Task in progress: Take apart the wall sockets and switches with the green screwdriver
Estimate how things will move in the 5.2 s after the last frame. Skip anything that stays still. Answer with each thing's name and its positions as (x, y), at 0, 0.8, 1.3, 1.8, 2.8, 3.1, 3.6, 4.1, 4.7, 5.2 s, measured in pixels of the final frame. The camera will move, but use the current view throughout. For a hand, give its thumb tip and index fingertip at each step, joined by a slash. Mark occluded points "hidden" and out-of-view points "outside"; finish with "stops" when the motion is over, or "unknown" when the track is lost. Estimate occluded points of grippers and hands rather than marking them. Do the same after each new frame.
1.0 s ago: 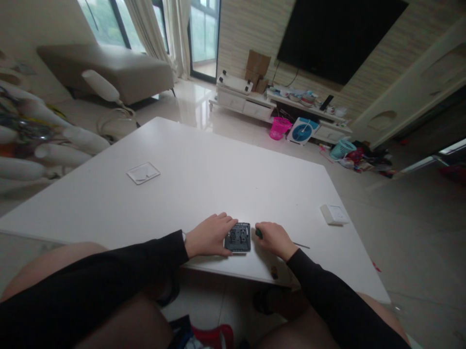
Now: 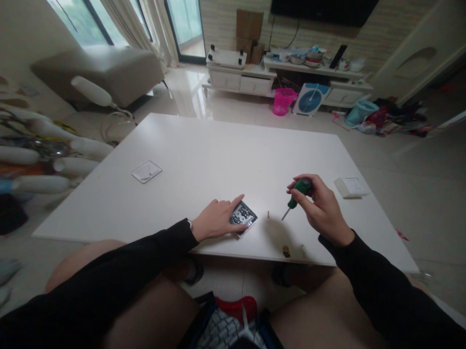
green-handled screwdriver: (296, 196) (295, 197) (291, 197) (288, 199) (281, 206) (279, 207) (279, 207) (273, 209) (266, 204) (266, 205)
left hand: (246, 226)/(242, 196) (228, 217)/(231, 214) (231, 221)/(242, 209) (237, 232)/(246, 221) (240, 236)/(252, 230) stops
right hand: (291, 190)/(294, 182) (290, 194)/(292, 182) (290, 195)/(294, 183) (285, 201)/(290, 187) (277, 211)/(282, 194) (274, 213)/(278, 196) (274, 213)/(279, 195) (265, 216)/(271, 204) (254, 204)/(268, 201) (259, 204)/(265, 201)

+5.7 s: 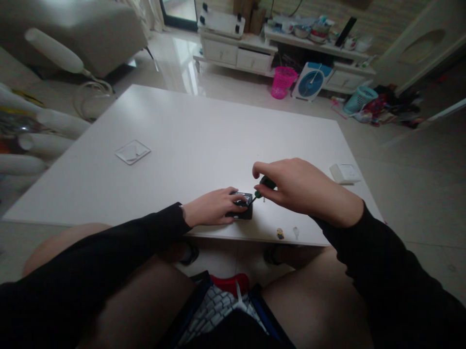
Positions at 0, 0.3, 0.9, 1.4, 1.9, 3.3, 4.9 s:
left hand: (236, 219)/(247, 213) (233, 221)/(245, 193) (231, 221)/(233, 198) stops
right hand: (260, 185)/(256, 180) (255, 188)/(257, 181) (256, 188)/(254, 182) (256, 193)/(251, 188) (262, 190)/(253, 182) (258, 188)/(253, 187) (251, 179)/(257, 181)

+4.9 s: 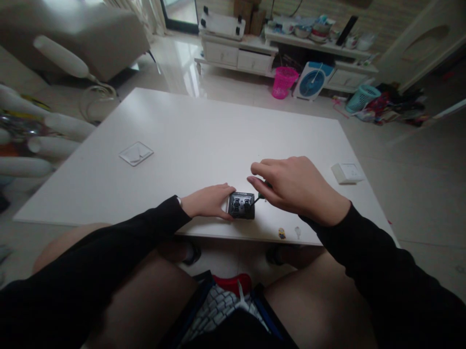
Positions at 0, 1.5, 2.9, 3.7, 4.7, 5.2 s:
green-handled screwdriver: (261, 195) (267, 185) (267, 185) (265, 185) (284, 186) (261, 204)
right hand: (251, 179)/(258, 180) (259, 181)/(255, 176) (262, 183)/(255, 178) (261, 185)/(253, 178) (272, 191)/(272, 191) (256, 208)/(257, 208)

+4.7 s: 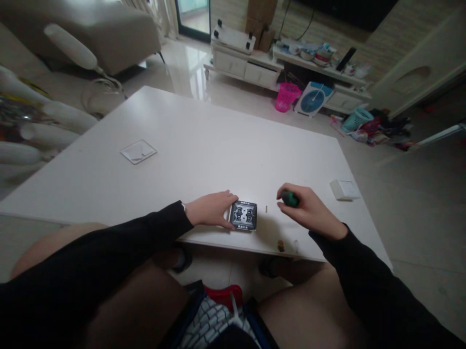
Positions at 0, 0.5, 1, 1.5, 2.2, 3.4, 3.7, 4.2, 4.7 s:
green-handled screwdriver: (290, 199) (262, 214) (256, 216) (250, 219) (250, 215) (254, 218) (262, 212) (256, 215) (251, 217)
right hand: (277, 203)/(278, 202) (258, 218)/(258, 218) (256, 220)/(255, 215) (254, 220)/(251, 217) (255, 219)/(254, 216) (261, 219)/(256, 220) (263, 216)/(261, 215) (258, 220)/(257, 217) (256, 220)/(254, 217)

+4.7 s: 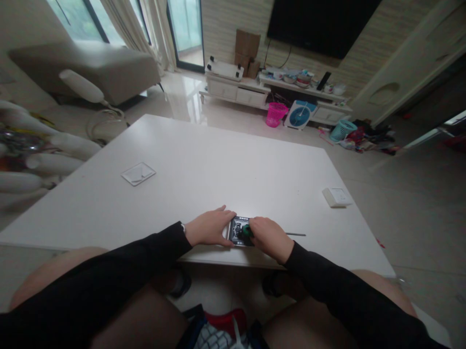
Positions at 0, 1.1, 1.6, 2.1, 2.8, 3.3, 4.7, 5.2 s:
green-handled screwdriver: (248, 231) (249, 229) (249, 229) (248, 230) (250, 230) (257, 224) (253, 233) (249, 235)
left hand: (233, 247)/(235, 223) (234, 248)/(243, 215) (234, 248)/(246, 216) (234, 248)/(246, 217) (235, 248)/(247, 218) stops

